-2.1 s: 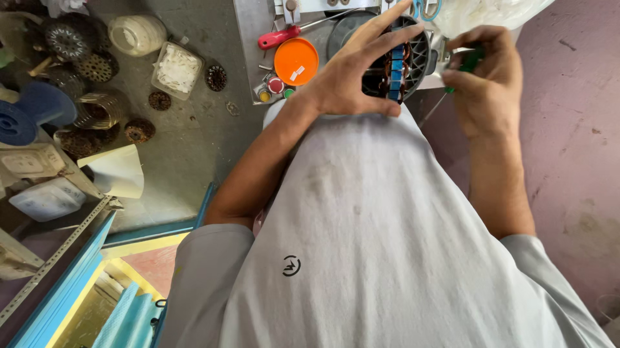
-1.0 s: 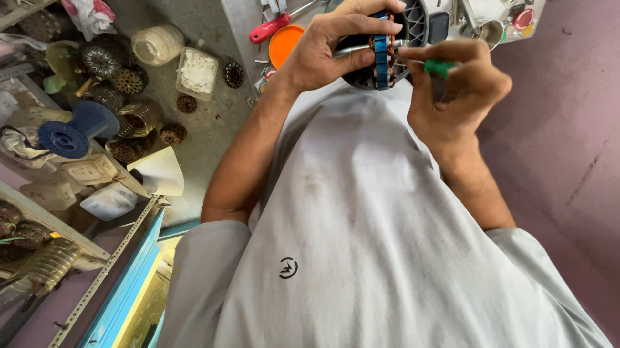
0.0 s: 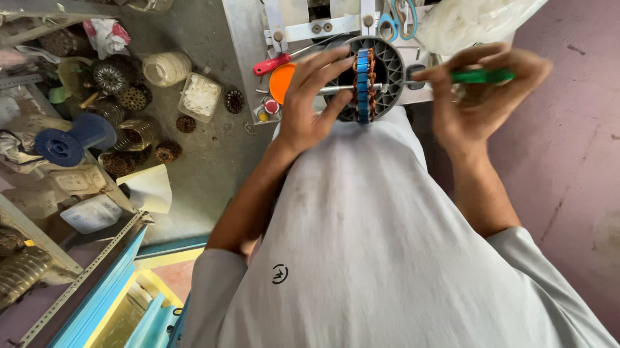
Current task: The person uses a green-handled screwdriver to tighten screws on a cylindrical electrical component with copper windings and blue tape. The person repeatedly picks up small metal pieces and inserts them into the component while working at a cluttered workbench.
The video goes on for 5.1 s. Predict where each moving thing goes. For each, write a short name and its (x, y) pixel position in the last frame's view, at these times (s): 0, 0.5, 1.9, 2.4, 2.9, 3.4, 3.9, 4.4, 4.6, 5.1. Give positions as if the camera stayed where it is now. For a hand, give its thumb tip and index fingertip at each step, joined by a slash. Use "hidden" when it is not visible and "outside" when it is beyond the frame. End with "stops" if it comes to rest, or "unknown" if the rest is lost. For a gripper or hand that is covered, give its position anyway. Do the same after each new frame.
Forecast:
green-handled screwdriver: (457, 77) hidden (508, 13) (474, 100) (466, 113) (441, 114) (441, 111) (442, 108) (442, 112) (414, 110)
blue stator with copper windings and shaft: (364, 86) (376, 61) stops
small white insulation strip: hidden hidden hidden (428, 92) (422, 93) (418, 95) (412, 87) (407, 78) (405, 84) (383, 81)
left hand: (349, 93)/(347, 61) (311, 263)/(339, 245) (422, 209)/(409, 193) (424, 103)/(421, 89) (416, 97)/(415, 91) (406, 98)/(415, 93) (395, 82)/(403, 77) (401, 83)/(401, 70) (399, 86)/(399, 77) (377, 80)/(378, 71)
right hand: (445, 64)/(484, 55) (467, 18)/(472, 0) outside (435, 81)/(449, 78) (425, 96)/(436, 85) (423, 95)/(430, 88) (417, 85)/(423, 74) (413, 81)/(422, 75) (406, 92)/(416, 80) (390, 76)/(395, 74)

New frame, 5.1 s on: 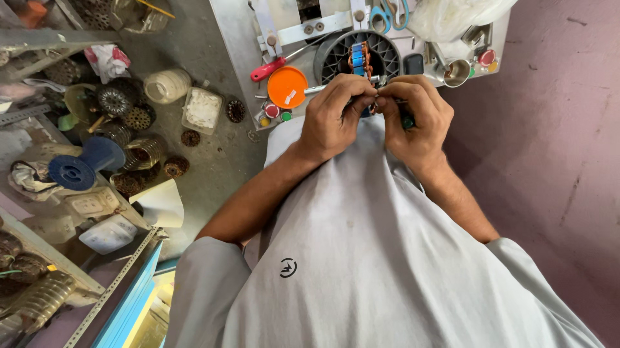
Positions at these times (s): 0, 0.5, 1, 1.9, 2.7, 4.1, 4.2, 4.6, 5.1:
green-handled screwdriver: (408, 122) (403, 110) (390, 113) (406, 77) (407, 76) (465, 86) (464, 87) (438, 101) (420, 70)
blue stator with copper windings and shaft: (361, 73) (362, 78) (367, 82) (367, 87) (366, 89) (379, 83) (378, 77) (382, 80) (377, 79)
small white insulation strip: (376, 97) (369, 86) (366, 85) (366, 88) hidden hidden hidden hidden hidden
left hand: (370, 96)/(369, 89) (349, 85)/(364, 48) (356, 92)/(365, 67) (353, 100)/(362, 64) (353, 102)/(360, 65) (398, 112)/(401, 45) (396, 113)/(398, 37) (377, 83)/(394, 47) (373, 80)/(385, 55)
right hand: (382, 91)/(386, 90) (373, 89)/(378, 84) (368, 90)/(372, 89) (373, 89)/(374, 75) (369, 89)/(378, 75) (438, 84)/(508, 67) (433, 85)/(510, 71) (415, 94)/(468, 102) (401, 69)/(442, 60)

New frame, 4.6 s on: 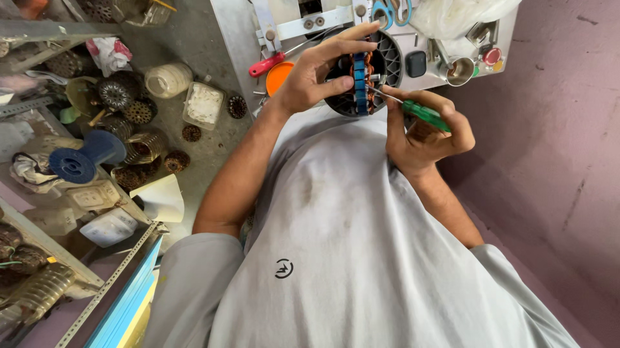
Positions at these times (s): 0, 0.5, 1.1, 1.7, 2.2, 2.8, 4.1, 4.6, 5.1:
green-handled screwdriver: (412, 107) (394, 75) (388, 45) hidden hidden hidden (422, 85) (404, 97) (395, 97)
blue stator with copper windings and shaft: (362, 81) (360, 83) (354, 82) (354, 74) (355, 70) (359, 66) (341, 46) stops
small white insulation strip: hidden hidden hidden hidden hidden hidden (376, 64) (365, 75) (360, 75)
left hand: (354, 85)/(371, 50) (350, 83)/(363, 57) (342, 75)/(355, 52) (334, 51)/(345, 14) (349, 44)/(352, 17) (367, 41)/(367, 22) (366, 65)/(365, 59) (361, 75)/(359, 66) (353, 68)/(350, 62)
right hand: (391, 99)/(439, 111) (376, 73)/(414, 67) (364, 55)/(401, 26) (458, 13)/(452, 7) outside outside (379, 69)/(387, 58) (372, 74)/(378, 66) (360, 78)/(373, 66)

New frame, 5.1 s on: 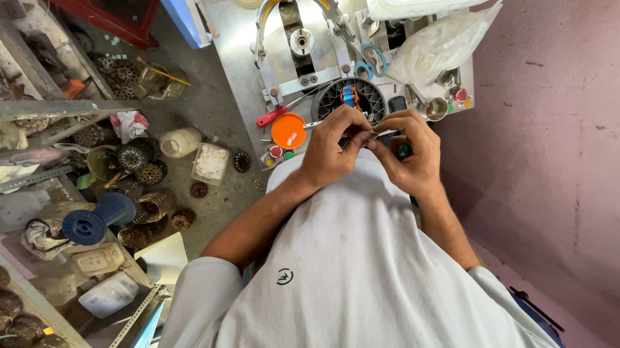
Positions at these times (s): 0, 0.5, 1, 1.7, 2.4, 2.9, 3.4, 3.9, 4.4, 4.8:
green-handled screwdriver: (403, 150) (405, 141) (396, 134) (439, 75) (384, 93) (327, 111) (359, 130) (393, 149) (403, 153) (391, 153)
small white insulation strip: (373, 135) (370, 138) (367, 133) (343, 118) (317, 122) (315, 123) (340, 132) (354, 134) (369, 137) (361, 134)
left hand: (367, 131)/(365, 127) (367, 140)/(363, 136) (359, 135)/(356, 132) (337, 121)/(333, 118) (314, 127)/(303, 126) (316, 127)/(304, 123) (335, 135)/(329, 128) (365, 139)/(370, 130) (363, 138)/(363, 130) (357, 136)/(354, 128)
right hand: (372, 138)/(382, 129) (375, 139)/(378, 136) (364, 139)/(371, 128) (432, 71)/(430, 67) (328, 115)/(326, 111) (320, 115)/(319, 112) (348, 127)/(346, 125) (386, 135)/(385, 131) (375, 135)/(379, 131) (363, 135)/(370, 130)

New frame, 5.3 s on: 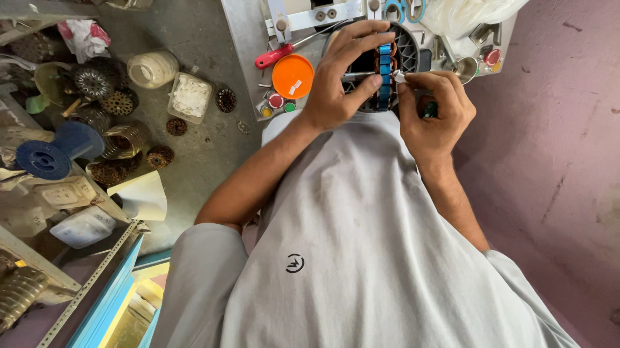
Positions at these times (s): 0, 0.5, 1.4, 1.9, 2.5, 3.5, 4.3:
green-handled screwdriver: (429, 110) (416, 112) (440, 69) (429, 60) (427, 67) (439, 65) (423, 100)
blue stator with copper windings and shaft: (386, 74) (387, 79) (382, 88) (378, 82) (380, 72) (380, 69) (379, 66)
left hand: (379, 81)/(388, 38) (382, 87)/(398, 59) (377, 86)/(396, 63) (372, 93)/(390, 54) (370, 85)/(385, 46) (374, 111)/(388, 32) (379, 73)/(394, 44)
right hand: (404, 82)/(411, 77) (397, 82)/(405, 80) (402, 90)/(402, 80) (394, 81)/(395, 70) (388, 73)/(396, 61) (434, 54)/(459, 12) (405, 90)/(448, 108)

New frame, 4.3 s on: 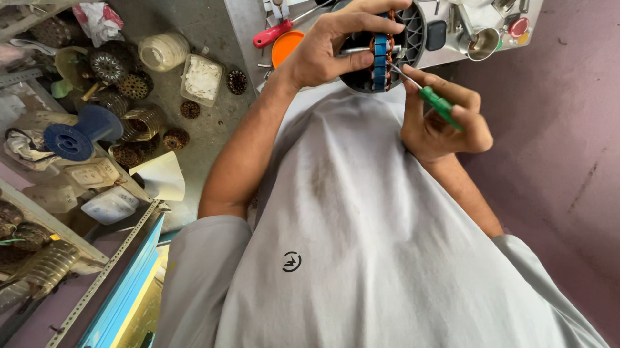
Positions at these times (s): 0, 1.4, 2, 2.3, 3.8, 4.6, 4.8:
green-handled screwdriver: (427, 95) outside outside hidden hidden (435, 82) (438, 74)
blue stator with copper windings and shaft: (382, 53) (407, 47) (413, 48) (413, 47) (387, 16) stops
small white insulation strip: hidden hidden hidden hidden (415, 43) (405, 41) (406, 27)
left hand: (380, 63)/(397, 30) (399, 44)/(416, 6) (408, 28)/outside (407, 26)/outside (404, 39)/(412, 28) (399, 38)/(400, 27) (396, 29)/(404, 7)
right hand: (408, 82)/(454, 105) outside outside outside (425, 39)/(432, 29) (407, 43)/(422, 30) (410, 35)/(425, 25)

